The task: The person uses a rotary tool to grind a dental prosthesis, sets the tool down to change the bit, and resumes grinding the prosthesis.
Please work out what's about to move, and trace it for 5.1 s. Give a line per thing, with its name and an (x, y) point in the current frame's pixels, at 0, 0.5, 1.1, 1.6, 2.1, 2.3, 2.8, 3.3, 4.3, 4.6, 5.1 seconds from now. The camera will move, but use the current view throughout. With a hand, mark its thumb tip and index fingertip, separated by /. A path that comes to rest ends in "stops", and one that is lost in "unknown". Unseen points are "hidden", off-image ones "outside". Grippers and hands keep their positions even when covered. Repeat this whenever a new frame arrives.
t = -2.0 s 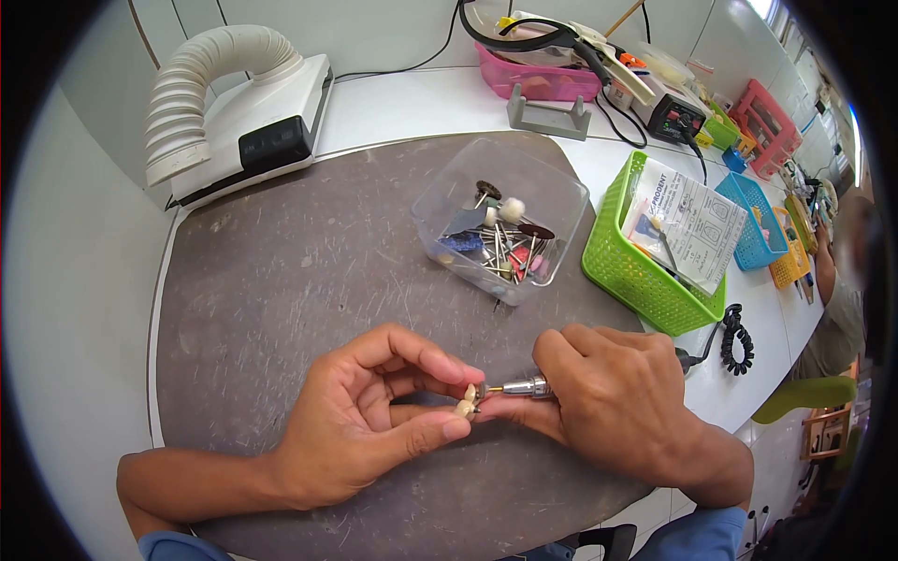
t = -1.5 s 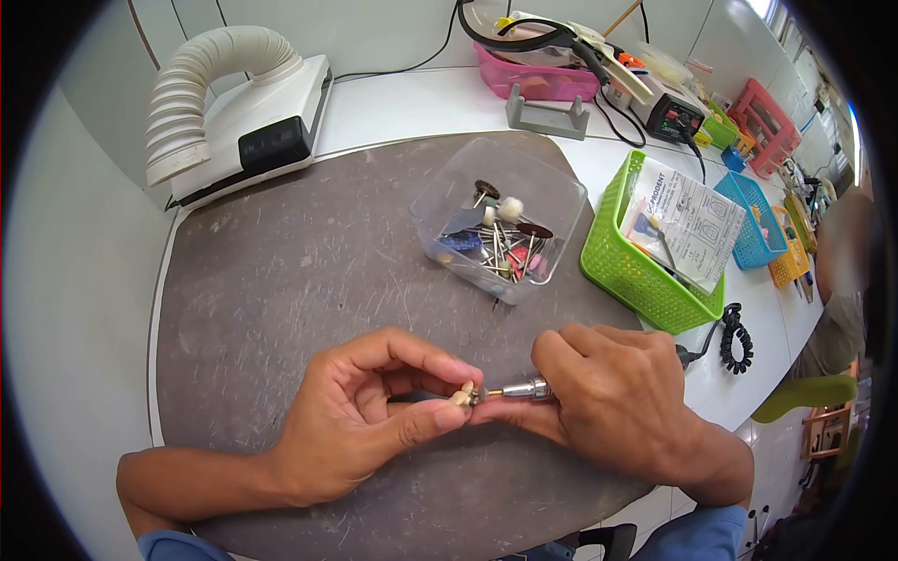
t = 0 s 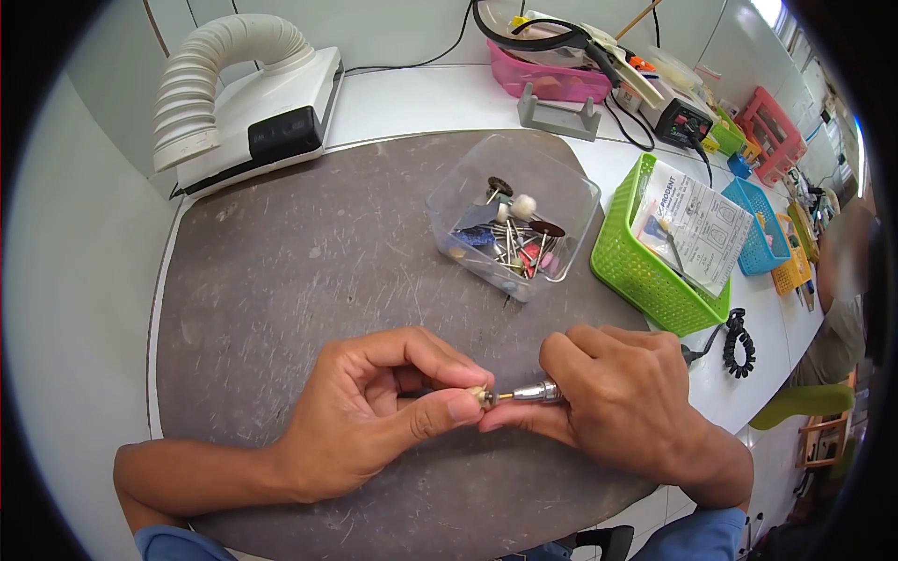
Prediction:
black and silver rotary handpiece: (549, 391) (548, 390) (548, 396) (547, 392) (546, 388) (545, 393) (549, 394) (574, 397) (591, 402) (591, 413) (599, 408)
ivory dental prosthesis: (478, 397) (478, 395) (479, 398) (479, 397) (480, 397) (480, 397) (478, 394) (460, 371) (448, 363) stops
grinding disc bit with brass shank: (501, 397) (502, 395) (500, 401) (499, 397) (498, 394) (498, 398) (500, 400) (536, 407) (553, 268) (553, 294) (572, 281)

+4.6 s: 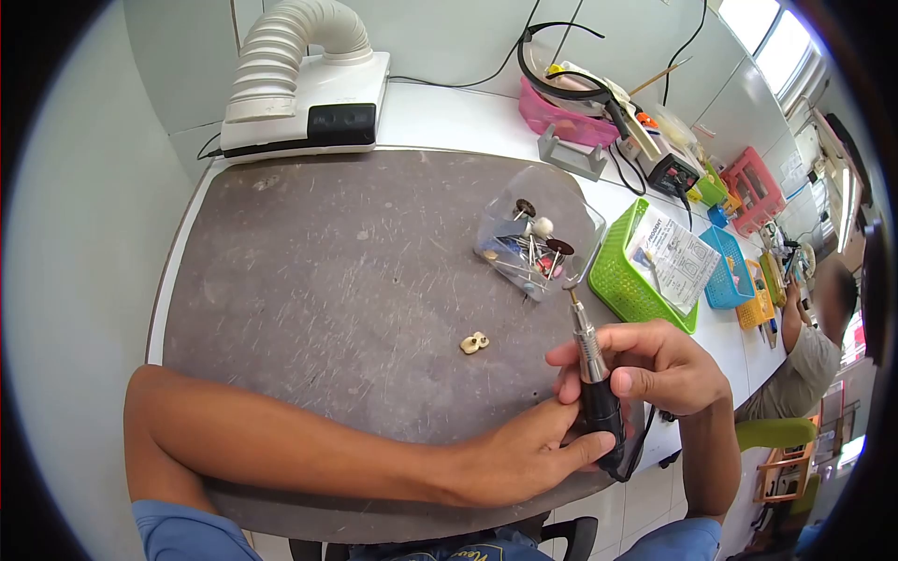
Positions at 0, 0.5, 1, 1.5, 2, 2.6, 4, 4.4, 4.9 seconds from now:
black and silver rotary handpiece: (596, 381) (600, 381) (596, 376) (593, 378) (593, 377) (595, 374) (513, 361) (570, 367) (577, 360)
ivory dental prosthesis: (474, 342) (474, 342) (474, 342) (474, 342) (474, 342) (474, 342) (474, 342) (518, 346) (522, 345)
grinding disc bit with brass shank: (572, 290) (585, 284) (577, 281) (565, 283) (564, 279) (581, 285) (448, 356) (518, 368) (526, 363)
left hand: (610, 442)/(620, 426) (606, 434)/(611, 429) (609, 435)/(600, 432) (611, 429)/(608, 416) (613, 430)/(608, 420) (609, 432)/(606, 410) (422, 352)/(432, 323) (516, 319)/(531, 304) (522, 342)/(536, 320)
right hand: (610, 376)/(553, 360) (598, 391)/(571, 355) (576, 393)/(569, 347) (567, 267)/(545, 291) (568, 263)/(545, 292) (578, 395)/(613, 375) (513, 376)/(519, 348) (542, 383)/(557, 338) (544, 374)/(552, 326)

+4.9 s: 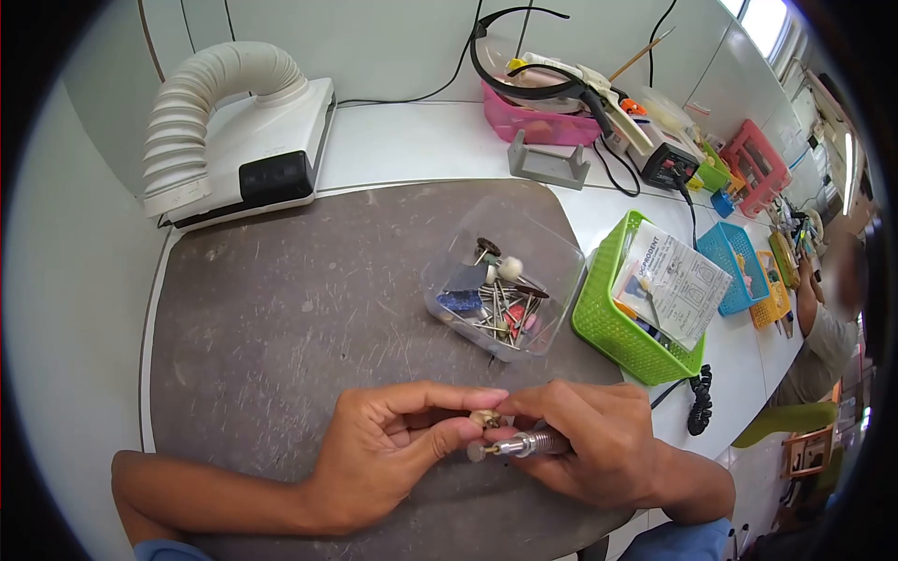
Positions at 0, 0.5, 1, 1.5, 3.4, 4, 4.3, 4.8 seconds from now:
black and silver rotary handpiece: (544, 443) (543, 428) (573, 382) (549, 410) (537, 423) (536, 424) (540, 412) (546, 399)
ivory dental prosthesis: (487, 419) (484, 409) (475, 407) (480, 422) (478, 422) (477, 423) (471, 409) (441, 378)
grinding disc bit with brass shank: (484, 450) (479, 426) (539, 374) (511, 407) (502, 425) (500, 425) (501, 416) (508, 397)
left hand: (476, 431)/(496, 399) (470, 429)/(484, 388) (466, 430)/(472, 396) (470, 440)/(474, 409) (472, 441)/(475, 411) (471, 441)/(471, 413) (468, 428)/(467, 402) (429, 394)/(436, 373)
right hand: (509, 453)/(510, 413) (497, 433)/(510, 401) (527, 411)/(564, 387) (493, 448)/(560, 417) (489, 454)/(557, 426) (491, 453)/(556, 424) (489, 444)/(556, 416) (499, 431)/(563, 407)

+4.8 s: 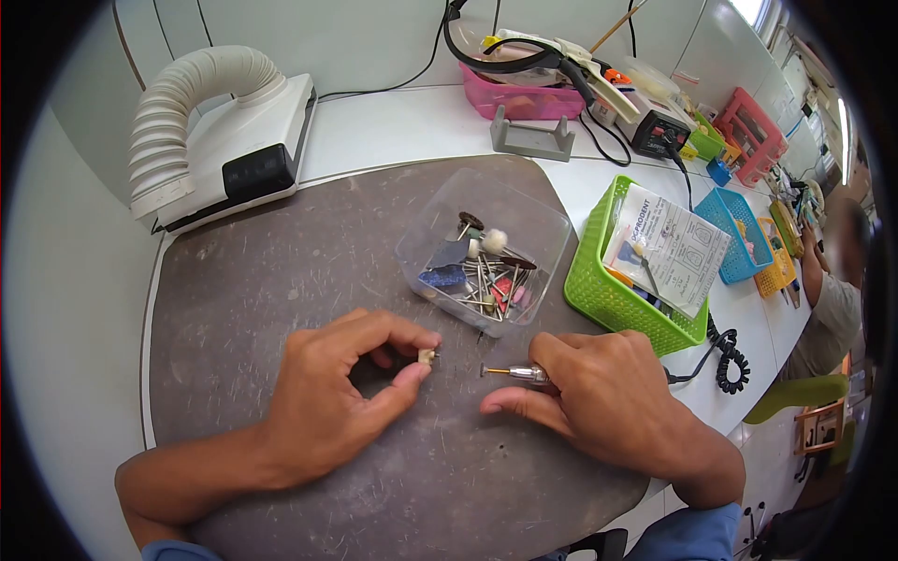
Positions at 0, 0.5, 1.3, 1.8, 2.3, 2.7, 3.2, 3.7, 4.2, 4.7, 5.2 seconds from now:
black and silver rotary handpiece: (539, 374) (534, 371) (527, 391) (624, 427) (578, 514) (588, 494) (581, 494) (582, 491) (586, 485) (593, 464) (586, 497)
ivory dental prosthesis: (427, 358) (400, 342) stops
grinding disc bit with brass shank: (491, 370) (485, 366) (463, 404) (447, 433) (460, 413) (472, 394) (505, 447) (519, 451) (522, 442) (536, 413) hidden
left hand: (414, 374)/(421, 352) (383, 360)/(390, 314) (455, 412)/(460, 392) (576, 501)/(585, 456) (621, 557)/(627, 528) (619, 550)/(621, 530) (618, 559)/(610, 545) (618, 558)/(604, 551) (619, 550)/(611, 537) (624, 527)/(615, 517) (620, 509)/(630, 479)
right hand: (490, 411)/(559, 383) (494, 405)/(553, 375) (488, 428)/(543, 389) (556, 468)/(591, 444) (494, 402)/(448, 384) (485, 391)/(473, 359) (519, 414)/(493, 392) (525, 425)/(506, 403) (530, 425)/(505, 403) (540, 401)/(530, 382) (588, 360)/(575, 336)

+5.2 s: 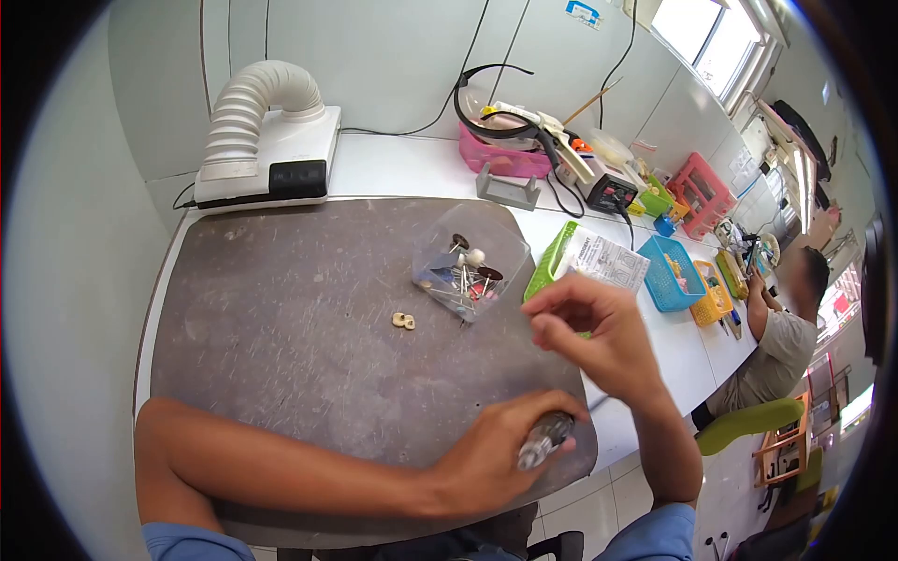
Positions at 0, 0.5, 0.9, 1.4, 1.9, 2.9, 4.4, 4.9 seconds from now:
black and silver rotary handpiece: (547, 435) (544, 413) (523, 377) (535, 381) (580, 409) (556, 427) (546, 403) (604, 355)
grinding disc bit with brass shank: hidden hidden hidden (494, 365) (494, 365) (523, 335) (523, 320) (596, 260)
left hand: (576, 441)/(580, 420) (560, 420)/(563, 393) (570, 417)/(569, 419) (570, 438)/(569, 435) (583, 474)/(567, 471) (575, 483)/(577, 468) (578, 464)/(570, 453) (539, 451)/(540, 427)
right hand: (541, 320)/(532, 306) (563, 361)/(547, 355) (526, 355)/(521, 359) (552, 366)/(499, 387) (592, 430)/(557, 402) (532, 327)/(517, 308) (519, 421)/(552, 400) (620, 319)/(573, 355)

